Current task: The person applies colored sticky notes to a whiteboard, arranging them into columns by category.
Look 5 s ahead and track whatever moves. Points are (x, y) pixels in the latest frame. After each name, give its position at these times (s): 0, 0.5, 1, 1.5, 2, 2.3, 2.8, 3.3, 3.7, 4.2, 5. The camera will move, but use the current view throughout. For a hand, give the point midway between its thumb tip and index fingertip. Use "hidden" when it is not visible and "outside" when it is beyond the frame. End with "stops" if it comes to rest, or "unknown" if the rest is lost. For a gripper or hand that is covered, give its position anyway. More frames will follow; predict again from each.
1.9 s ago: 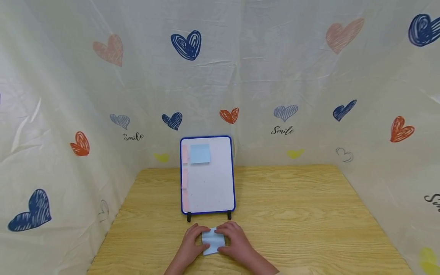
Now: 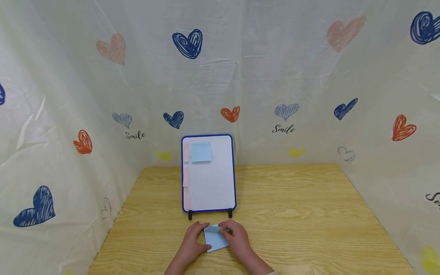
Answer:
light blue square sticky note: (214, 230) (214, 227) (216, 225) (218, 223) (220, 221) (223, 220) (226, 217) (227, 216) (227, 212) (222, 210) (217, 201)
left hand: (208, 239) (207, 238) (207, 236) (207, 235) (208, 238) (208, 238) (208, 238) (209, 240) (208, 239) (206, 214) (206, 200)
right hand: (216, 233) (219, 231) (220, 228) (222, 227) (225, 226) (226, 225) (230, 224) (231, 222) (232, 219) (224, 216) (216, 207)

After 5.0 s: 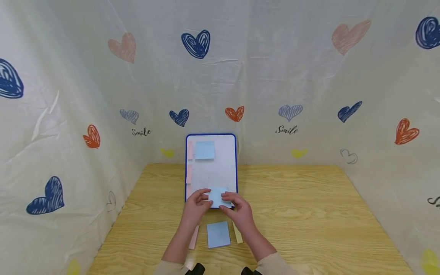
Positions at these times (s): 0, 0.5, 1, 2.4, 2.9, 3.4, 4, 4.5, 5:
light blue square sticky note: (219, 198) (215, 187) (211, 182) (204, 173) stops
left hand: (209, 198) (205, 190) (201, 184) (192, 172) stops
right hand: (219, 204) (220, 189) (216, 178) (208, 171) (207, 171) (207, 172) (207, 172) (208, 172) (205, 177)

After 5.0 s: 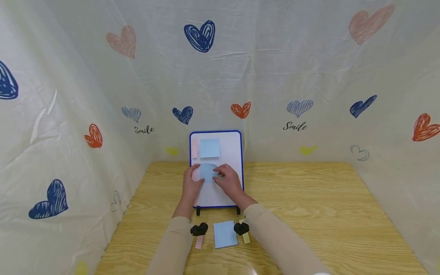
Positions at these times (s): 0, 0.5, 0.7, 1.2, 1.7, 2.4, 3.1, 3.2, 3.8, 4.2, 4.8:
left hand: (198, 173) (198, 174) (198, 173) (198, 174) (197, 173) (196, 178) (200, 197) (203, 201) (217, 227) (221, 236) (220, 238)
right hand: (210, 176) (200, 181) (199, 183) (199, 185) (204, 185) (210, 191) (220, 207) (222, 209) (225, 226) (227, 231) (227, 235)

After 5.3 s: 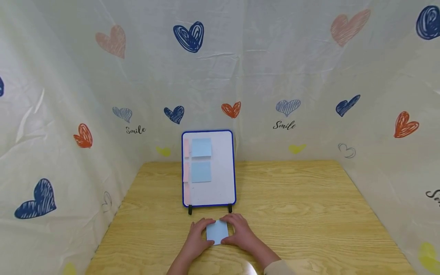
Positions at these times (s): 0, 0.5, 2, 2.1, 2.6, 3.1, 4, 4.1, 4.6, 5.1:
light blue square sticky note: (217, 232) (218, 232) (217, 230) (217, 230) (219, 230) (217, 226) (222, 224) (222, 224) (223, 221) (227, 219)
right hand: (218, 233) (217, 235) (217, 231) (217, 232) (218, 234) (220, 232) (224, 228) (224, 228) (226, 225) (229, 222)

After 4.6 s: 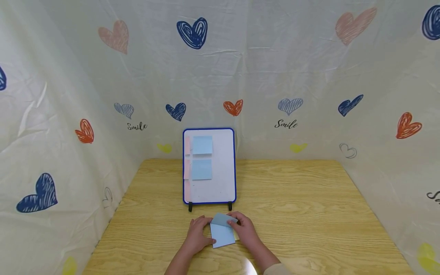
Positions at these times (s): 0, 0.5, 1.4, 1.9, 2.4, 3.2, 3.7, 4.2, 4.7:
light blue square sticky note: (223, 219) (227, 217) (228, 213) (228, 211) (228, 208) (218, 208) (212, 206) (207, 200) (202, 195)
left hand: (212, 233) (212, 231) (211, 232) (209, 230) (207, 229) (206, 210) (203, 210) (198, 204) (189, 195)
right hand: (226, 223) (229, 220) (230, 217) (230, 216) (231, 215) (217, 216) (213, 212) (211, 197) (207, 192)

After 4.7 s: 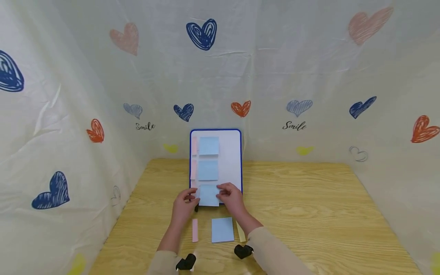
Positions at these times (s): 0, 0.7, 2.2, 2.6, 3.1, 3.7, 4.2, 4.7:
right hand: (214, 193) (212, 191) (212, 190) (211, 191) (214, 190) (204, 197) (200, 200) (198, 206)

